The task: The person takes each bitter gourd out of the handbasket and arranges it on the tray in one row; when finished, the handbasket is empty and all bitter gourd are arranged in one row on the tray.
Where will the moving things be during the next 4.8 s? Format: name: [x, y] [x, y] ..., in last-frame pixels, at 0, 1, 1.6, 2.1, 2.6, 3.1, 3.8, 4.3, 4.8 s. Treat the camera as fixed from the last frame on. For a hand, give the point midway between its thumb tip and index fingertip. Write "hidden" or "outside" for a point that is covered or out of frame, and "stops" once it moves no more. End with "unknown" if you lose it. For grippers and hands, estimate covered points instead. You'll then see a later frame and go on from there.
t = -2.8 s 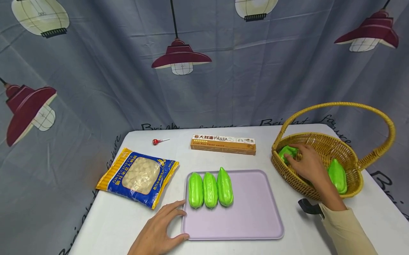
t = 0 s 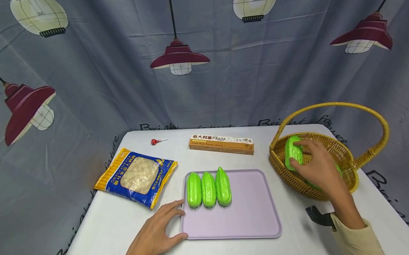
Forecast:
green bitter gourd: [294, 153] [271, 169] [259, 173] [248, 180] [239, 184] [238, 186] stops
right hand: [298, 152] [274, 170] [263, 173] [251, 180] [241, 184] [238, 186] [238, 186] [248, 180] [262, 174]

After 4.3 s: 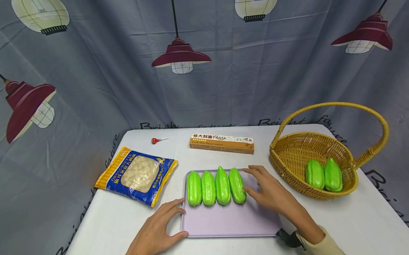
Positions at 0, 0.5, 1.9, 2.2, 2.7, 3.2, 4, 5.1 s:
green bitter gourd: [314, 175] [314, 175] [314, 175] [315, 174] [314, 174] [311, 171] [307, 170] [308, 161]
right hand: [248, 179] [262, 173] [307, 167] [313, 168] [318, 168] [315, 169] [311, 170] [311, 163]

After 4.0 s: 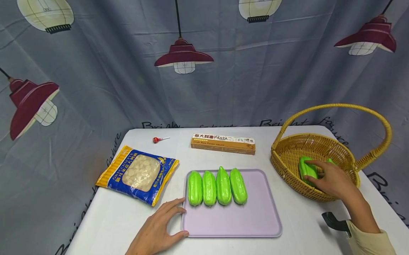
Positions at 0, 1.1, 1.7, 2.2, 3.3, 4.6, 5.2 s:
green bitter gourd: [309, 171] [309, 162] [305, 162] [295, 164] [266, 178] [253, 188] [252, 188]
right hand: [312, 171] [313, 165] [308, 165] [299, 167] [268, 180] [255, 187] [261, 182]

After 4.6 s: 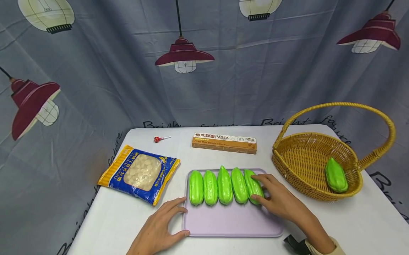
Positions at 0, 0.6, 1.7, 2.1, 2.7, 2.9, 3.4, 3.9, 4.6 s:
green bitter gourd: [336, 176] [336, 176] [336, 176] [336, 176] [336, 176] [336, 176] [334, 175] [332, 174] [330, 171]
right hand: [256, 186] [262, 181] [291, 170] [304, 168] [321, 169] [327, 167] [334, 166] [333, 167] [332, 169]

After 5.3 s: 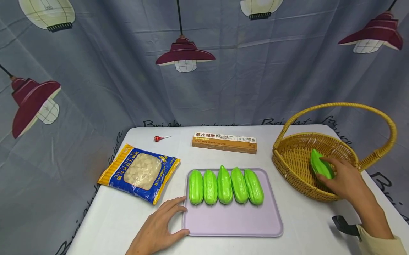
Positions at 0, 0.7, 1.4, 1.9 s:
green bitter gourd: [322, 166] [316, 162] [305, 166] [294, 170]
right hand: [328, 169] [318, 166] [309, 169] [298, 173]

